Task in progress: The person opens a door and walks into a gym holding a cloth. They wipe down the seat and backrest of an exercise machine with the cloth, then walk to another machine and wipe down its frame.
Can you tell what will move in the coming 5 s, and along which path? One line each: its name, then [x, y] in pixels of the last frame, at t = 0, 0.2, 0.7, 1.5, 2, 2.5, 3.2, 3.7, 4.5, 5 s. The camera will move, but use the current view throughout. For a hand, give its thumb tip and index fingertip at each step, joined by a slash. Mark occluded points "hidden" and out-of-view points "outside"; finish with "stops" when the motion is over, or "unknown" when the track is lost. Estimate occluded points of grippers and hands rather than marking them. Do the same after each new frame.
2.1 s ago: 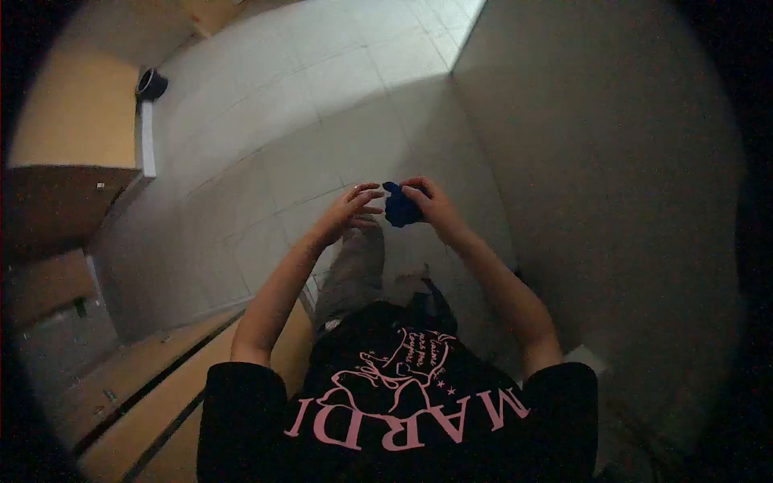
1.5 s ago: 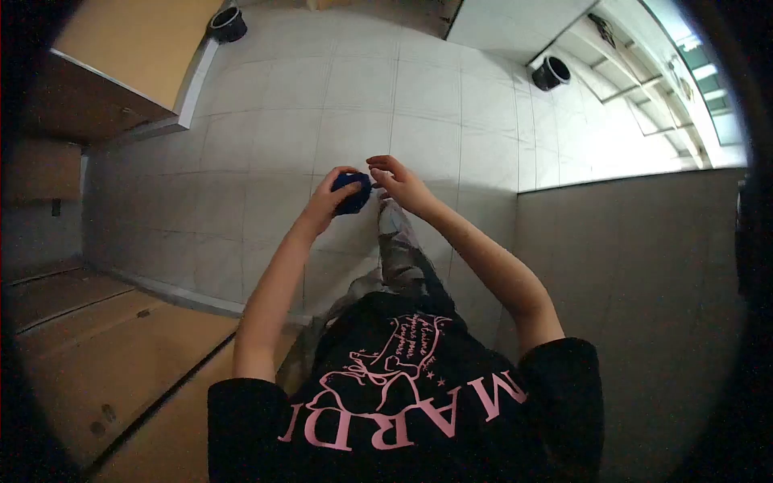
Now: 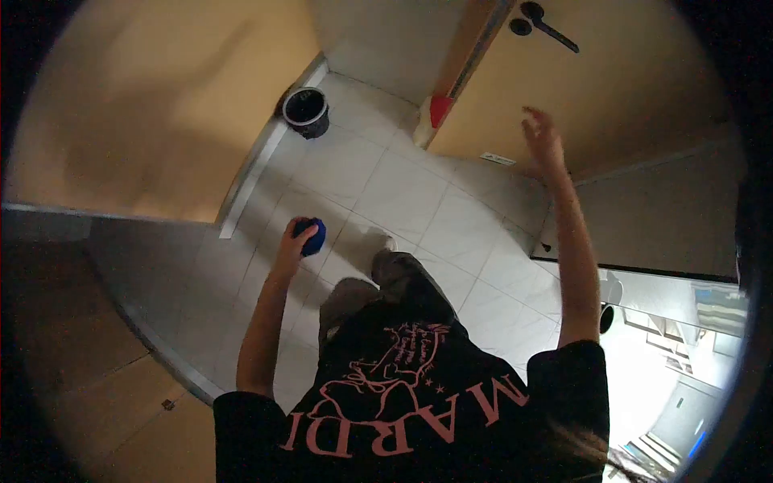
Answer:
blue cloth: [310, 237] [328, 170] [349, 79] [353, 60] [368, 78] [390, 95] [438, 34] outside outside outside
wooden door with black handle: [568, 85] [568, 85] [566, 58] [546, 58] [547, 59] [546, 57] [557, 66] [569, 62] [563, 44] [580, 39]
left hand: [315, 226]/[311, 221] [334, 159]/[330, 155] [358, 71]/[354, 74] [361, 52]/[359, 56] [375, 71]/[373, 75] [399, 87]/[396, 90] [452, 24]/[448, 26] outside outside outside
right hand: [525, 124]/[528, 110] [549, 43]/[551, 29] [533, 3]/[548, 3] outside outside/[551, 2] outside [545, 9]/[555, 20] [548, 8]/[557, 17] outside outside

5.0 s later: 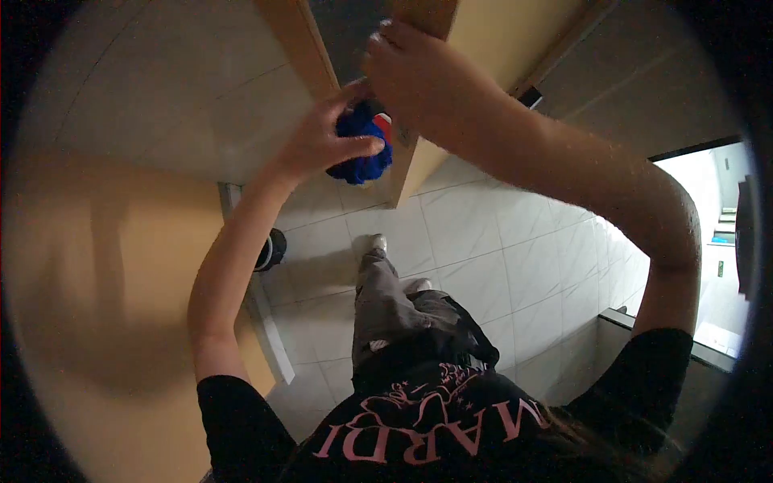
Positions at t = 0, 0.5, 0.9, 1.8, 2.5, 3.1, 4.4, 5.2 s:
blue cloth: [360, 150] [516, 279] [583, 242] hidden [584, 222] hidden hidden [540, 68]
wooden door with black handle: [483, 66] [650, 180] [681, 254] [619, 177] [594, 171] [585, 162] [595, 120] [541, 53]
left hand: [382, 147]/[380, 90] [528, 293]/[559, 230] [586, 251]/[599, 235] [569, 208]/[573, 201] [591, 243]/[594, 233] [477, 61]/[470, 58] [555, 83]/[566, 97] [531, 76]/[546, 78]
right hand: [406, 97]/[389, 74] [582, 262]/[581, 231] [632, 327]/[640, 306] [577, 230]/[594, 218] [593, 266]/[607, 257] [590, 266]/[605, 256] [605, 212]/[601, 229] [500, 37]/[499, 51]

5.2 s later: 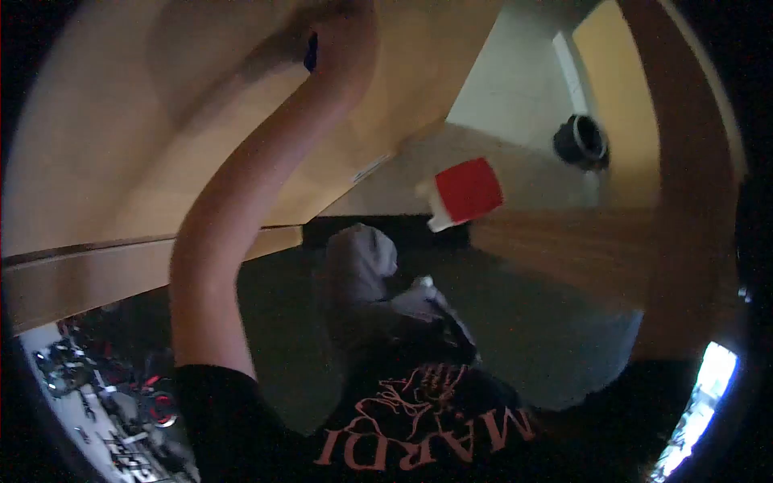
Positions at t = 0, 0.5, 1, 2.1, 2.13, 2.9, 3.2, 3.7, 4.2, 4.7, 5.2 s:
blue cloth: [312, 52] [341, 126] [317, 277] outside outside outside outside outside outside outside outside
wooden door with black handle: [260, 109] [246, 201] outside outside outside hidden hidden hidden hidden hidden hidden
left hand: [368, 26]/outside [410, 93]/[396, 47] [323, 263]/[327, 226] outside outside outside outside outside outside outside outside
right hand: outside [566, 168]/[560, 132] [571, 334]/[573, 329] outside outside outside outside outside outside outside outside

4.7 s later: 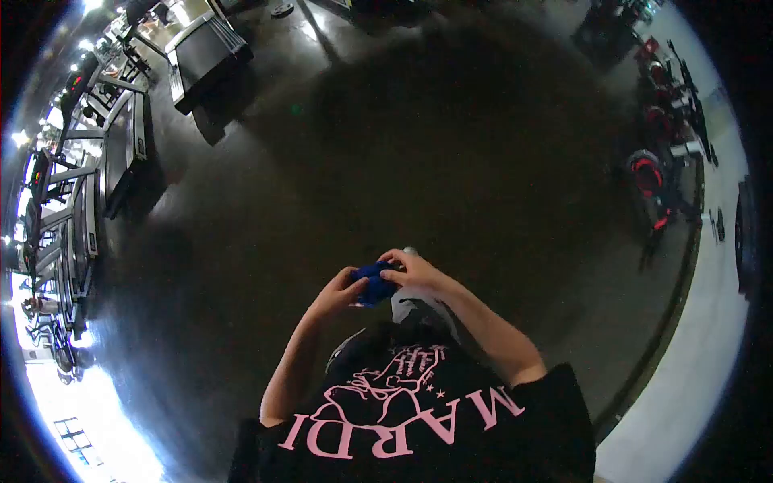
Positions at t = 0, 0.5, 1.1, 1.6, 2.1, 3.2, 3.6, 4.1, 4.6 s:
blue cloth: [374, 283] [411, 125] [367, 28] outside outside [246, 15] outside outside outside
left hand: [366, 279]/[366, 273] [402, 115]/[401, 126] [363, 22]/[363, 31] outside outside [241, 15]/[243, 18] outside outside/[238, 1] outside
right hand: [384, 273]/[381, 261] [418, 115]/[417, 116] [369, 22]/[370, 26] outside outside outside outside outside outside

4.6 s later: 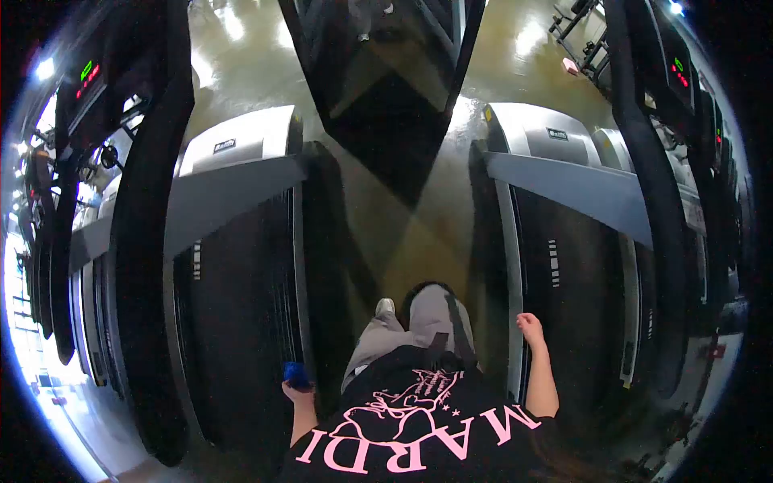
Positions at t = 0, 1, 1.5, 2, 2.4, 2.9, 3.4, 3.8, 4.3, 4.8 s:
blue cloth: [296, 376] [355, 201] [365, 127] [400, 66] [426, 58] [439, 54] [495, 65] [498, 58] [479, 47] [474, 29]
left hand: [284, 379]/[291, 377] [347, 200]/[352, 202] [359, 123]/[362, 129] [393, 59]/[396, 64] [418, 51]/[422, 56] [433, 47]/[436, 53] [493, 60]/[492, 65] [497, 53]/[494, 59] [476, 42]/[474, 47] [471, 25]/[471, 30]
right hand: [518, 317]/[517, 317] [519, 122]/[518, 125] [518, 74]/[515, 77] [530, 73]/[528, 75] [527, 81]/[526, 84] [533, 98]/[532, 101] [564, 108]/[563, 111] [570, 117]/[570, 119] [574, 78]/[575, 81] [557, 32]/[557, 33]

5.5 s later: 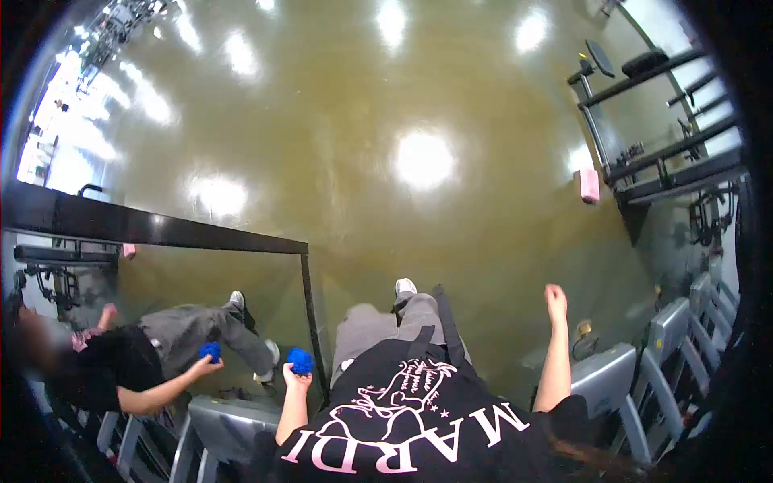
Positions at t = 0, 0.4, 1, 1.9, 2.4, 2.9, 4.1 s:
blue cloth: [301, 361] [300, 305] [266, 156] [204, 118] [179, 108] [172, 114] [122, 126]
left hand: [290, 361]/[295, 360] [290, 306]/[297, 307] [257, 155]/[264, 161] [198, 120]/[202, 121] [173, 108]/[179, 111] [166, 118]/[172, 116] [118, 128]/[123, 127]
right hand: [550, 288]/[548, 289] [402, 131]/[401, 130] [403, 52]/[404, 55] [309, 16]/[312, 18] [279, 14]/[283, 15] [200, 22]/[202, 23] [158, 46]/[159, 47]

